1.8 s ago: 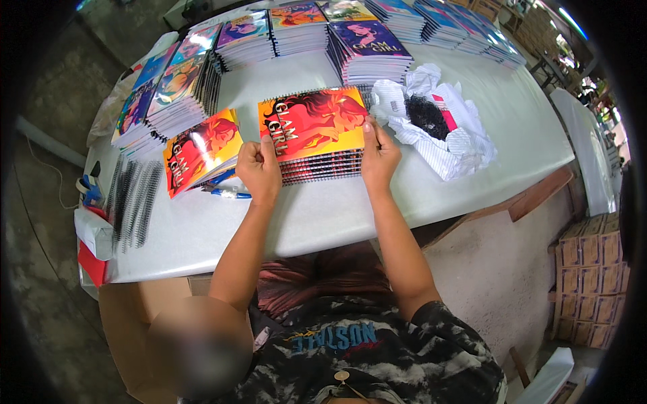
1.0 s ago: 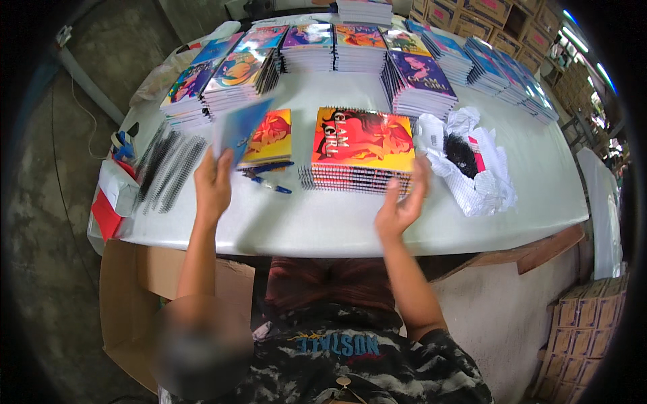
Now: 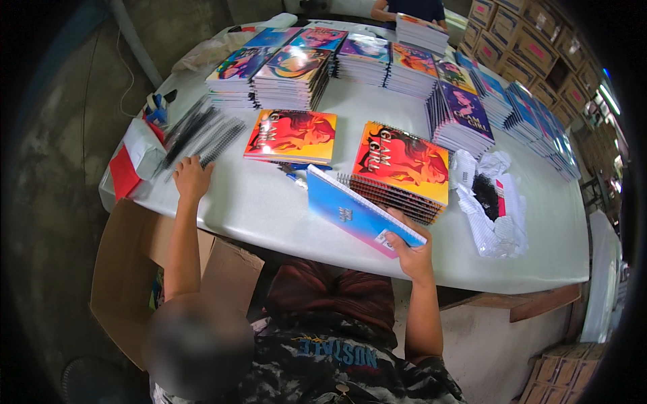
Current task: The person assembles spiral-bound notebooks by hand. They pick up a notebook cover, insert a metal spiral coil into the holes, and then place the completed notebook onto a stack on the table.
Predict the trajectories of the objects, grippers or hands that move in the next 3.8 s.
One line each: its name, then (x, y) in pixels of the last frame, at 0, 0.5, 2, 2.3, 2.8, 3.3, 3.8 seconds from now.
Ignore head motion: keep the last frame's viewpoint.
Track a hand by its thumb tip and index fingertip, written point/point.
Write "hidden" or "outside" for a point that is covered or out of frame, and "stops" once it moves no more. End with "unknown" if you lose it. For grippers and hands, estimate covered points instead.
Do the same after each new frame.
red and yellow Glam Girl notebook with blue back: (359, 214) (362, 217) (365, 220) (364, 226) (347, 247) (340, 251) (327, 250)
metal spiral coil: (217, 144) (211, 146) (317, 173) (316, 175) (257, 188) (266, 184) (290, 216)
left hand: (207, 162)/(200, 157) (205, 146)/(207, 143) (318, 182)/(327, 162) (324, 192)/(336, 139) (308, 266)/(301, 212) (307, 263)/(289, 206) (323, 290)/(316, 232)
right hand: (386, 235)/(388, 214) (391, 234)/(391, 217) (391, 238)/(390, 217) (385, 246)/(386, 226) (367, 258)/(367, 240) (352, 262)/(353, 244) (349, 264)/(346, 247)

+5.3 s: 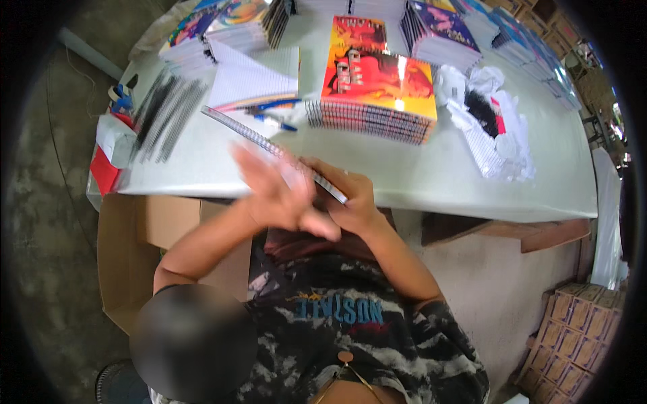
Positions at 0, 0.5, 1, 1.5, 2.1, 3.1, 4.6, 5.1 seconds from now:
red and yellow Glam Girl notebook with blue back: (298, 177) (331, 196) (338, 185) (369, 134) (376, 77) stops
red and yellow Glam Girl notebook with blue back: (255, 81) (255, 81) (255, 81) (255, 81) (255, 81) (255, 81) (328, 147) (330, 143)
metal spiral coil: (258, 138) (315, 156) (361, 152) (365, 126) (369, 104) stops
red and yellow Glam Girl cover sheet: (359, 35) (359, 35) (359, 35) (359, 35) (359, 35) (330, 1) (330, 134) (332, 127)
left hand: (323, 229)/(315, 192) (308, 182)/(317, 150) (326, 152)/(329, 142) (314, 109)/(299, 83) (317, 55)/(312, 51) (317, 7)/outside (288, 157)/(286, 139) (290, 154)/(285, 130)
right hand: (314, 194)/(308, 161) (325, 200)/(327, 138) (342, 161)/(343, 147) (411, 112)/(420, 107) (417, 115)/(442, 103) (419, 121)/(449, 108) (372, 150)/(380, 131) (357, 159)/(366, 143)

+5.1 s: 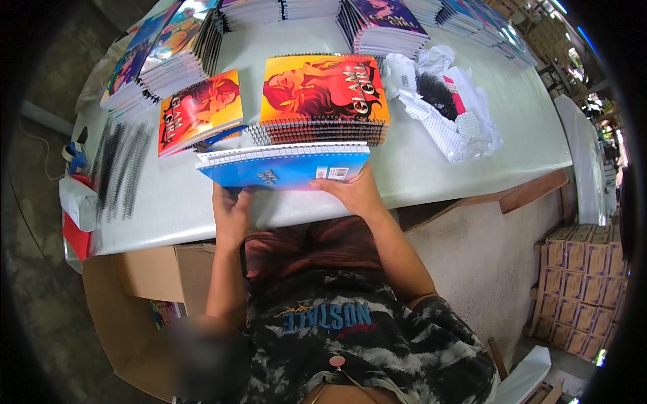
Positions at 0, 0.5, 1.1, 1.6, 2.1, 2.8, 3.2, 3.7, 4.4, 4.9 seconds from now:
red and yellow Glam Girl notebook with blue back: (285, 168) (300, 162) (307, 158) (310, 152) (311, 155) (304, 158) (304, 157) (304, 154) (310, 155) (307, 160)
metal spiral coil: hidden (133, 169) (119, 172) (223, 202) hidden hidden hidden hidden (219, 132) (218, 142)
left hand: (248, 187)/(238, 163) (152, 186)/(146, 179) (109, 178)/(108, 170) (194, 158)/(211, 163) (326, 251)/(320, 233) (320, 190)/(314, 180) (319, 192)/(312, 184) (280, 256)/(287, 257) (212, 136)/(217, 143) (220, 146)/(222, 119)
right hand: (316, 180)/(322, 161) (336, 169)/(328, 150) (337, 170)/(331, 150) (340, 164)/(335, 141) (343, 166)/(339, 144) (340, 174)/(336, 152) (341, 173)/(336, 152) (337, 171)/(333, 147) (342, 165)/(337, 147) (339, 172)/(332, 154)

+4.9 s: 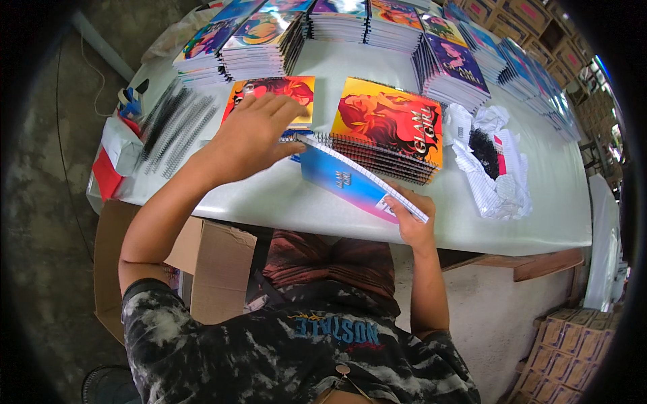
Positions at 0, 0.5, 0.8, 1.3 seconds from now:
red and yellow Glam Girl notebook with blue back: (357, 182) (349, 198) (332, 210) (332, 208)
metal spiral coil: (293, 138) (254, 145) (258, 158) (257, 154)
red and yellow Glam Girl cover sheet: hidden (364, 201) (344, 212) (345, 207)
left hand: (293, 143)/(302, 120) (309, 163)/(304, 109) (303, 211)/(260, 142) (302, 233)/(272, 168)
right hand: (387, 200)/(385, 183) (373, 217)/(373, 196) (356, 224)/(356, 206) (356, 226)/(355, 210)

